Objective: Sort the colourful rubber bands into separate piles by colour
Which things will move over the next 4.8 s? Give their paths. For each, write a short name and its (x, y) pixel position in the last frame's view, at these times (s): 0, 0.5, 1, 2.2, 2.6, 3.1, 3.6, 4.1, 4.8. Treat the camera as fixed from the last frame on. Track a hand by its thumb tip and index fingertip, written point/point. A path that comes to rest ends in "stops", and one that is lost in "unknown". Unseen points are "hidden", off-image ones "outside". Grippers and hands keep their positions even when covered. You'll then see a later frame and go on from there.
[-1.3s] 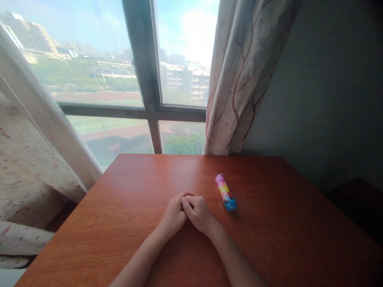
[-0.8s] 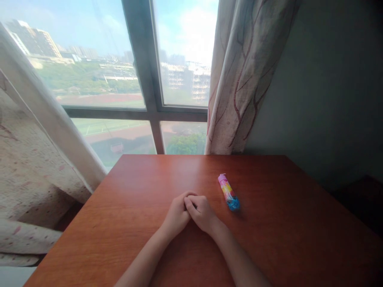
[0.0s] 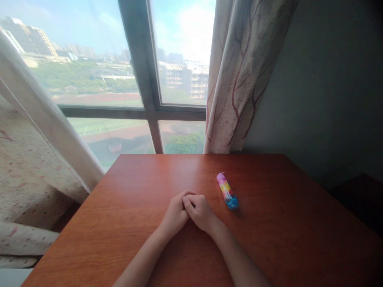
clear plastic tube of rubber bands: (227, 194) (227, 194) (227, 194) (196, 197) (197, 199) (193, 195) (189, 194) (184, 189) (178, 186)
pink cap with loop: (221, 177) (221, 177) (221, 177) (206, 182) (211, 187) (211, 189) (208, 188) (203, 192) (194, 196)
left hand: (189, 208)/(198, 199) (189, 208)/(198, 199) (189, 207)/(199, 198) (198, 210)/(199, 189) (195, 208)/(199, 191) (193, 200)/(193, 190) (187, 190)/(188, 191) (183, 193)/(179, 179) (177, 188)/(177, 181)
right hand: (184, 198)/(188, 212) (184, 198)/(188, 212) (184, 200)/(189, 213) (198, 188)/(203, 180) (208, 182)/(210, 192) (209, 180)/(211, 193) unknown

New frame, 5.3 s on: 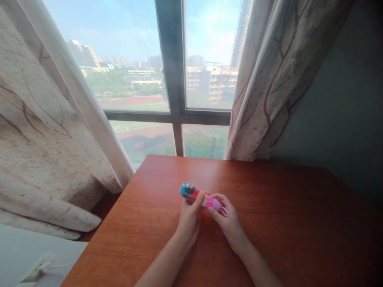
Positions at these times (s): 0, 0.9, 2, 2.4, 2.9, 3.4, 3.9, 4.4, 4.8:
clear plastic tube of rubber bands: (195, 195) (200, 193) (148, 176) (149, 178) stops
pink cap with loop: (215, 205) (222, 204) (174, 186) (169, 188) (177, 191) (180, 191) (179, 195) (176, 199) (175, 198)
bunch of pink rubber bands: hidden hidden (159, 185) (158, 193) (161, 195) (162, 194) (162, 188) stops
left hand: (205, 194)/(204, 193) (210, 201)/(206, 188) (157, 177)/(154, 175) (159, 181)/(153, 177) (165, 185)/(160, 180) (164, 183)/(159, 180) (159, 179)/(158, 177) stops
right hand: (208, 208)/(211, 201) (216, 203)/(214, 198) (168, 193)/(170, 182) (162, 190)/(162, 185) (172, 192)/(171, 190) (176, 191)/(174, 190) (168, 190)/(166, 190) (163, 195)/(164, 193) (164, 196)/(163, 188)

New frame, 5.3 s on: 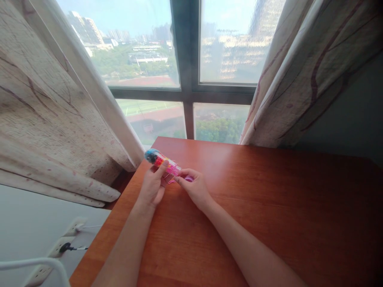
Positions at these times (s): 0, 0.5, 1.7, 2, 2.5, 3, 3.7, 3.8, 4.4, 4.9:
clear plastic tube of rubber bands: (162, 163) (157, 162) (152, 161) (152, 161) (156, 160) (151, 161) (156, 162) (155, 162) (157, 161) (153, 162)
bunch of pink rubber bands: (174, 171) (169, 172) (169, 176) (169, 178) (168, 182) stops
left hand: (169, 161)/(168, 161) (165, 160)/(162, 158) (162, 159)/(158, 158) (161, 159)/(158, 157) (168, 161)/(164, 158) (161, 159)/(157, 156) (165, 160)/(162, 158) (165, 160)/(162, 159) (166, 161)/(163, 159) (162, 160)/(158, 158)
right hand: (174, 177)/(175, 177) (173, 176)/(173, 173) (174, 177)/(174, 176) (175, 175)/(175, 173) (172, 166)/(172, 174) (171, 174)/(175, 175) (168, 176)/(170, 173) (169, 176)/(171, 174) (168, 175)/(169, 174) (172, 176)/(173, 174)

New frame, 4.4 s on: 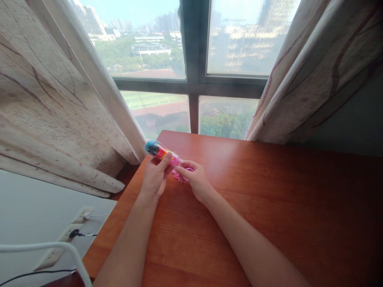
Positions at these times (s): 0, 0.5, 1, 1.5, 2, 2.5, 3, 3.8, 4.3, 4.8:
pink cap with loop: (190, 169) (191, 171) (181, 182) (185, 178) (184, 181) (188, 177) (188, 177) (187, 177) (187, 177) (194, 171)
left hand: (173, 154)/(169, 152) (168, 153)/(164, 151) (162, 149)/(163, 153) (163, 150)/(161, 152) (165, 152)/(161, 151) (176, 157)/(166, 151) (174, 156)/(166, 152) (174, 155)/(164, 151) (174, 155)/(162, 153) (174, 156)/(170, 150)
right hand: (175, 168)/(175, 168) (178, 169)/(179, 168) (174, 185)/(171, 158) (176, 181)/(173, 161) (175, 183)/(172, 165) (181, 177)/(177, 169) (182, 175)/(177, 169) (181, 176)/(177, 160) (179, 175)/(178, 161) (182, 167)/(181, 160)

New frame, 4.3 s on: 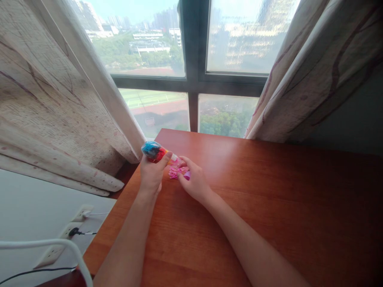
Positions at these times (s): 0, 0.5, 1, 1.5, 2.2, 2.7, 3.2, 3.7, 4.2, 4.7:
pink cap with loop: (187, 175) (193, 168) (194, 168) (194, 169) (193, 167) (191, 167) (189, 168) (181, 176) (182, 176) (186, 175)
left hand: (173, 153)/(161, 151) (174, 154)/(169, 148) (176, 157)/(167, 151) (173, 153)/(164, 150) (172, 151)/(166, 150) (168, 150)/(162, 149) (163, 148)/(157, 148) (163, 148)/(161, 150) (172, 151)/(165, 151) (167, 149)/(160, 150)
right hand: (178, 173)/(178, 159) (181, 165)/(180, 158) (185, 165)/(182, 163) (185, 166)/(182, 166) (181, 163)/(180, 163) (180, 163)/(178, 161) (180, 166)/(179, 165) (168, 180)/(172, 152) (167, 176)/(170, 161) (173, 169)/(178, 159)

